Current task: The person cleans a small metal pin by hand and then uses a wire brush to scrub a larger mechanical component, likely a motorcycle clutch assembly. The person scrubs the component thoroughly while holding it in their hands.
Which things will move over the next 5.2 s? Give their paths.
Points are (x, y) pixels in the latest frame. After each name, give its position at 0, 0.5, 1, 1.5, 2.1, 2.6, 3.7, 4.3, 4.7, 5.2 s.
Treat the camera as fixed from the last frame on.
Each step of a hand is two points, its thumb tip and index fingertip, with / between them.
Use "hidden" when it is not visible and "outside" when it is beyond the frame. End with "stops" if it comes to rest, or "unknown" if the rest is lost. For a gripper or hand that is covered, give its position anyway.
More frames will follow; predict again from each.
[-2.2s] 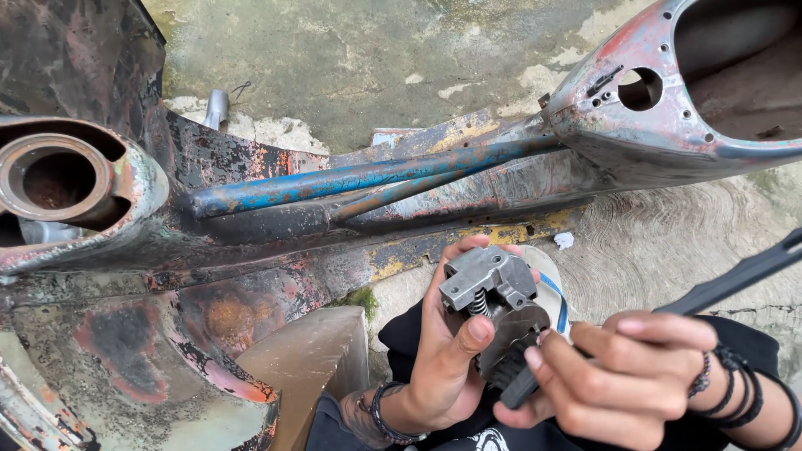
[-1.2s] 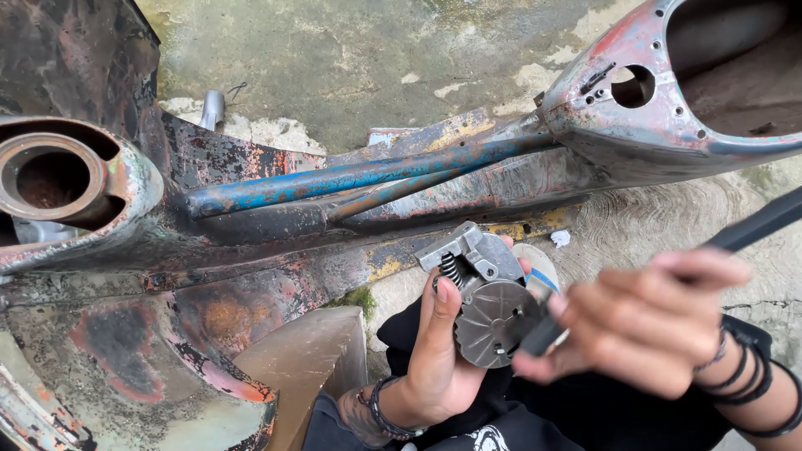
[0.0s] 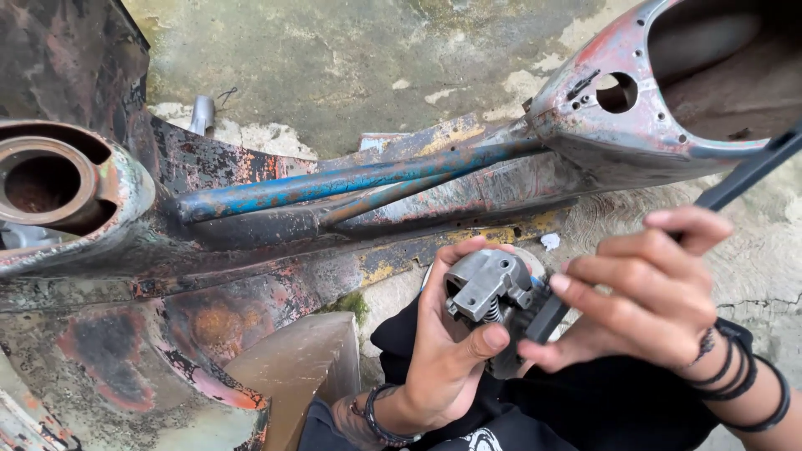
grey metal mechanism with spring and notched disc: (493, 304) (487, 299) (493, 289) (497, 303) (496, 312) (487, 302) (513, 323) (516, 319) (505, 318) (505, 347)
black long-handled wire brush: (658, 238) (632, 296) (631, 247) (635, 289) (673, 275) (638, 300) (668, 338) (675, 299) (602, 340) (623, 385)
left hand: (500, 336)/(483, 248) (486, 329)/(472, 249) (488, 305)/(475, 232) (517, 337)/(474, 249) (493, 328)/(482, 245) (490, 324)/(462, 242) (501, 337)/(491, 259) (502, 329)/(493, 258) (505, 343)/(479, 251) (495, 386)/(489, 278)
right hand: (515, 360)/(554, 295) (506, 403)/(534, 355) (576, 344)/(591, 273) (537, 370)/(579, 318) (590, 326)/(615, 286) (562, 318)/(582, 296) (559, 369)/(576, 339) (624, 346)/(606, 286) (523, 415)/(538, 286) (530, 412)/(536, 314)

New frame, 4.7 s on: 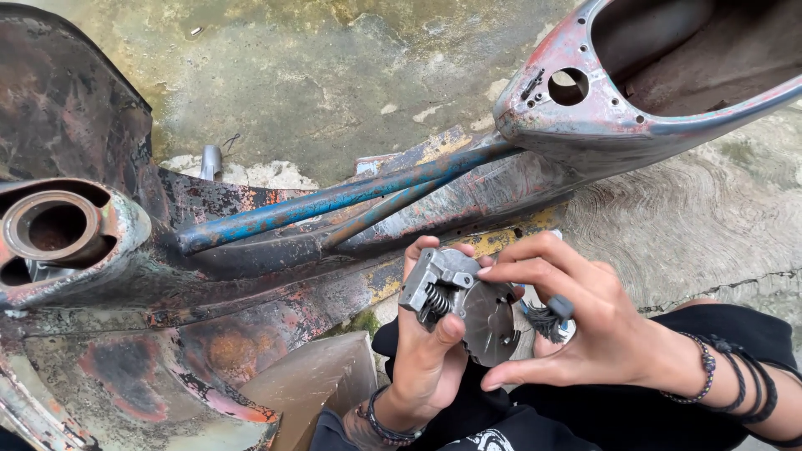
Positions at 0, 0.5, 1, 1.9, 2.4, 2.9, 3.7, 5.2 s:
grey metal mechanism with spring and notched disc: (461, 304) (459, 329) (459, 327) (453, 307) (453, 313) (463, 322) (507, 302) (496, 302)
black long-handled wire brush: (551, 313) (569, 351) (570, 362) (551, 335) (534, 326) (550, 353) (613, 289) (591, 284)
left hand: (453, 323)/(438, 248) (440, 360)/(444, 270) (441, 356)/(446, 269) (437, 327)/(432, 255) (439, 328)/(426, 261) (446, 337)/(448, 263) (460, 306)/(482, 242) (423, 300)/(467, 245)
right hand: (490, 393)/(488, 271) (491, 388)/(487, 297) (494, 382)/(485, 297) (487, 392)/(480, 275) (476, 392)/(491, 290) (492, 387)/(497, 299) (554, 380)/(535, 282) (527, 367)/(518, 284)

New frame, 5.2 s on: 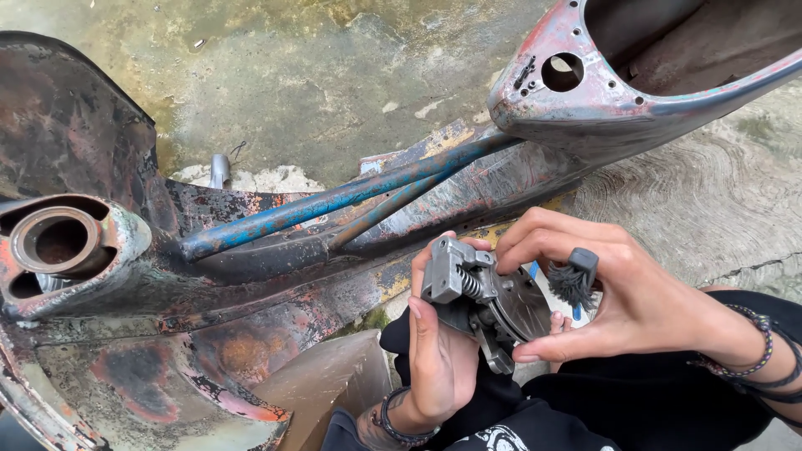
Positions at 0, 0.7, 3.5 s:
grey metal mechanism with spring and notched disc: (482, 298) (504, 317) (799, 275)
black long-handled wire brush: (576, 276) (627, 283) outside
left hand: (409, 299)/(454, 242) (520, 403)/(481, 245) outside
right hand: (515, 362)/(504, 279) (566, 341)/(531, 244) outside

